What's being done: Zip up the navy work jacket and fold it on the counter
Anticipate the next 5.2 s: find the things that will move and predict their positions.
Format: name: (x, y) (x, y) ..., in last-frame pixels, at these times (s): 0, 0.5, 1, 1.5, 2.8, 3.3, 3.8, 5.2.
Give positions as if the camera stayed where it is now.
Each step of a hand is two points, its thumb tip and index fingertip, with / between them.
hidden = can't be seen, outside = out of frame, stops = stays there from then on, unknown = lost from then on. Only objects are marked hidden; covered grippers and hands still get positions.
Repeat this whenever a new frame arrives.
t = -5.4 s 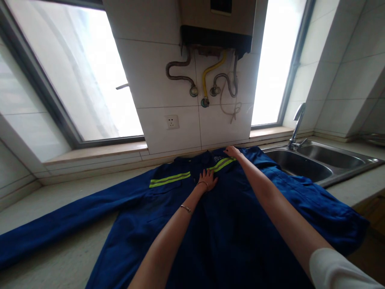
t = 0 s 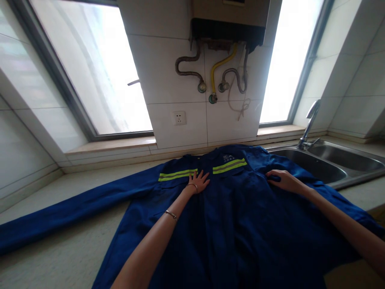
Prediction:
navy work jacket with yellow stripes: (208, 210) (207, 212) (208, 212) (207, 211) (211, 224) (213, 232) (219, 245) (212, 230)
right hand: (269, 182)/(265, 177) (285, 184)/(277, 185) (259, 160)/(256, 157) (261, 153)/(263, 155) (224, 182)/(222, 178) outside outside outside/(267, 248)

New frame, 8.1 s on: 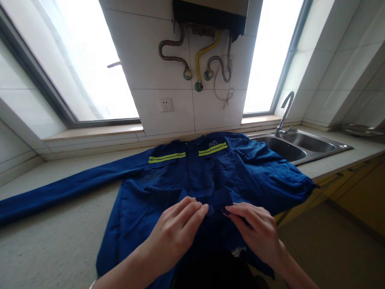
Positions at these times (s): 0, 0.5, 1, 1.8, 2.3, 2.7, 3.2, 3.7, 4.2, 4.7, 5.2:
left hand: (198, 219)/(210, 210) (205, 226)/(215, 217) (206, 222)/(214, 215) (207, 220)/(216, 216) (209, 224)/(219, 215) (210, 221)/(219, 215) (207, 224)/(219, 217) (209, 236)/(221, 222) (213, 225)/(221, 220) (212, 249)/(226, 236) (212, 233)/(221, 223)
right hand: (231, 215)/(227, 213) (231, 220)/(225, 216) (228, 220)/(223, 219) (225, 220)/(218, 214) (224, 219)/(217, 217) (224, 217)/(218, 215) (223, 218)/(217, 217) (224, 220)/(219, 220) (227, 220)/(220, 221) (224, 228)/(221, 223) (226, 220)/(219, 216)

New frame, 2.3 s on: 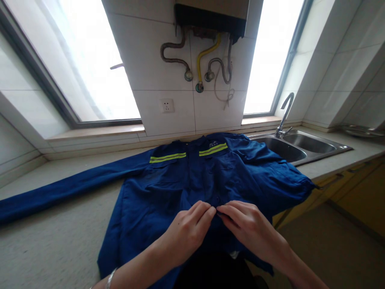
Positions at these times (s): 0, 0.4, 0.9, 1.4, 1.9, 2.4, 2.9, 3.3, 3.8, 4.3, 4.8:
left hand: (209, 221)/(218, 212) (210, 218)/(218, 213) (207, 221)/(219, 215) (209, 232)/(220, 220) (212, 222)/(220, 217) (212, 244)/(225, 232) (211, 229)/(220, 220) (213, 234)/(222, 228) (209, 213)/(214, 213) (205, 221)/(209, 223) (210, 224)/(220, 220)
right hand: (223, 216)/(217, 215) (224, 214)/(217, 213) (223, 216)/(217, 215) (224, 218)/(219, 218) (226, 218)/(219, 218) (223, 225)/(221, 220) (226, 217)/(218, 214) (222, 220)/(218, 221) (219, 215)/(212, 212) (216, 222)/(212, 221) (219, 222)/(219, 222)

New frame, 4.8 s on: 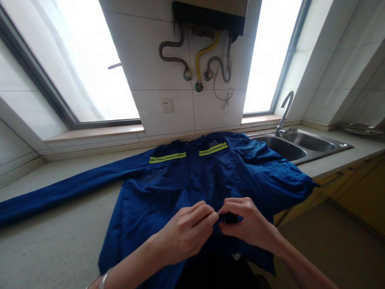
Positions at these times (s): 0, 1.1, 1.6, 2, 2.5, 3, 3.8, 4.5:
left hand: (212, 225)/(222, 221) (210, 203)/(213, 213) (206, 196)/(209, 204) (207, 196)/(207, 205) (208, 198)/(207, 214) (213, 203)/(207, 221) (206, 206)/(204, 192) (205, 201)/(210, 196)
right hand: (221, 222)/(220, 222) (221, 224)/(215, 207) (219, 210)/(220, 203) (214, 199)/(214, 214) (217, 199)/(213, 210) (218, 201)/(218, 215) (220, 197)/(219, 194) (219, 200)/(215, 199)

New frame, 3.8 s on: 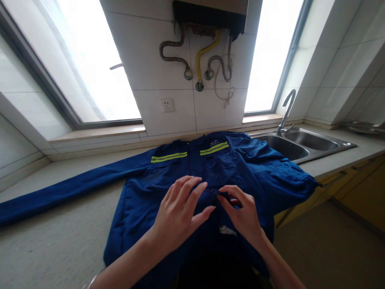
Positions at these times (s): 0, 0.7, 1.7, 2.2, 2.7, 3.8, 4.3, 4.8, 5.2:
left hand: (207, 205)/(205, 191) (205, 200)/(211, 195) (205, 202)/(211, 200) (207, 210)/(211, 212) (204, 199)/(207, 199) (211, 204)/(215, 202) (212, 210)/(214, 210) (211, 212)/(215, 213) (210, 210)/(218, 205)
right hand: (221, 196)/(219, 193) (220, 199)/(216, 198) (220, 201)/(214, 200) (224, 197)/(221, 201) (225, 195)/(223, 196) (222, 200)/(215, 198) (220, 208)/(218, 205) (218, 213)/(217, 208) (226, 208)/(221, 207)

